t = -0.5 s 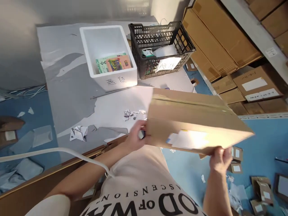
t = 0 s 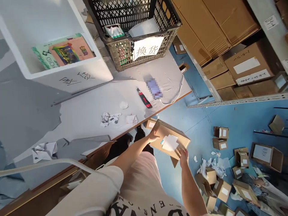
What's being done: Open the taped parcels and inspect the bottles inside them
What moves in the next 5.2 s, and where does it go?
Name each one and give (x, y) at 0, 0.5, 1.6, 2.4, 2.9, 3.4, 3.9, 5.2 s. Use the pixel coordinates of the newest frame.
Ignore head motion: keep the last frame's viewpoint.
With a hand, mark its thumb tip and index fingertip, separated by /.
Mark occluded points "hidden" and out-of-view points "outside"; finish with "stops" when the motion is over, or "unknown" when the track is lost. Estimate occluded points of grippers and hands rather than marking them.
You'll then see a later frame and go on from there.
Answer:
large taped cardboard parcel: (169, 140) (161, 130) (168, 113) stops
crumpled white paper wad: (45, 151) (45, 151) (48, 152) (104, 119) (161, 132) (161, 142) hidden hidden
crumpled printed label scraps: (110, 119) (110, 119) (97, 121) (118, 114) (164, 132) (162, 142) hidden hidden
right hand: (181, 148)/(182, 147) (164, 132)/(170, 127) (111, 123)/(98, 121) (124, 118)/(122, 111) (161, 136)/(168, 129) (152, 120)/(154, 113) (86, 130)/(81, 120) outside

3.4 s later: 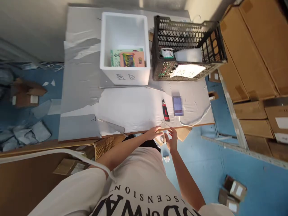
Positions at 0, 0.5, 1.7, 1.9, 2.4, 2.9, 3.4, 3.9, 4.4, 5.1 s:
small taped cardboard parcel with white label: (70, 167) (70, 167) (70, 167) (75, 181) (81, 195) (78, 199) (60, 201) (46, 198) outside outside
left hand: (163, 134)/(163, 127) (92, 144)/(81, 138) unknown
right hand: (165, 134)/(170, 128) (116, 117)/(116, 108) (66, 185)/(65, 182) (70, 188)/(68, 185) (71, 192)/(70, 185) (67, 192)/(71, 188) (60, 189)/(62, 182) (50, 184)/(53, 176) outside (58, 210)/(64, 186)

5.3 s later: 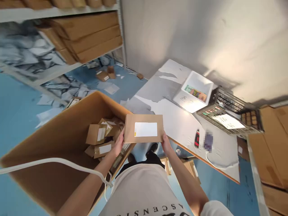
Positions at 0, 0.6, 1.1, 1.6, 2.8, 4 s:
small taped cardboard parcel with white label: (144, 128) (188, 126) (186, 124) (183, 125) (183, 123) (181, 124)
left hand: (121, 135)/(128, 126) (179, 120)/(175, 117) (179, 118)/(174, 116) (172, 126)/(171, 123) (173, 124)/(171, 120) (169, 120)/(167, 119)

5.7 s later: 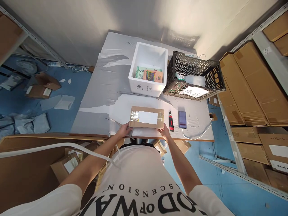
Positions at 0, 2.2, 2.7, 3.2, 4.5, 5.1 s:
red and black utility knife: (171, 122) (171, 122) (173, 113) (138, 107) (174, 115) (178, 119)
left hand: (133, 128)/(133, 126) (134, 114)/(131, 120) (138, 124)/(138, 117) (140, 124)/(144, 120) (141, 125)/(144, 121) (146, 128)/(147, 108)

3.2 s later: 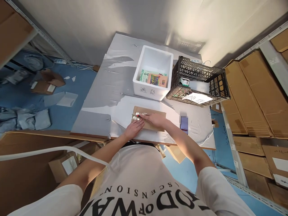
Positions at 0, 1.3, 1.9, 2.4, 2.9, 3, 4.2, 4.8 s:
red and black utility knife: (142, 115) (177, 125) (180, 129) (176, 130) (176, 141) (183, 139) (161, 109) (158, 141)
left hand: (142, 129)/(145, 124) (142, 129)/(146, 125) (147, 133)/(150, 112) (147, 131)/(149, 111) (148, 131)/(149, 111) (148, 131)/(148, 110) (137, 135)/(133, 132) (145, 105)/(146, 103)
right hand: (146, 120)/(139, 115) (183, 130)/(170, 125) (173, 134)/(174, 126) (174, 137)/(173, 129) (176, 148)/(174, 139) (180, 144)/(179, 137) (161, 109)/(162, 107) (159, 141)/(159, 138)

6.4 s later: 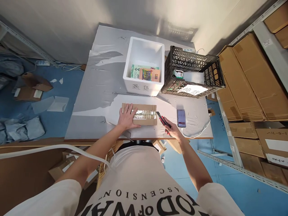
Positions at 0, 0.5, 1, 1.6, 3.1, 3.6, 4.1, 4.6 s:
red and black utility knife: (164, 121) (162, 122) (163, 122) (163, 122) (154, 128) stops
left hand: (140, 127)/(138, 108) (139, 124)/(136, 108) (141, 123)/(136, 107) (138, 124)/(141, 119) (125, 127)/(128, 110) (125, 125)/(126, 113) (127, 125)/(128, 112) (128, 125)/(127, 116)

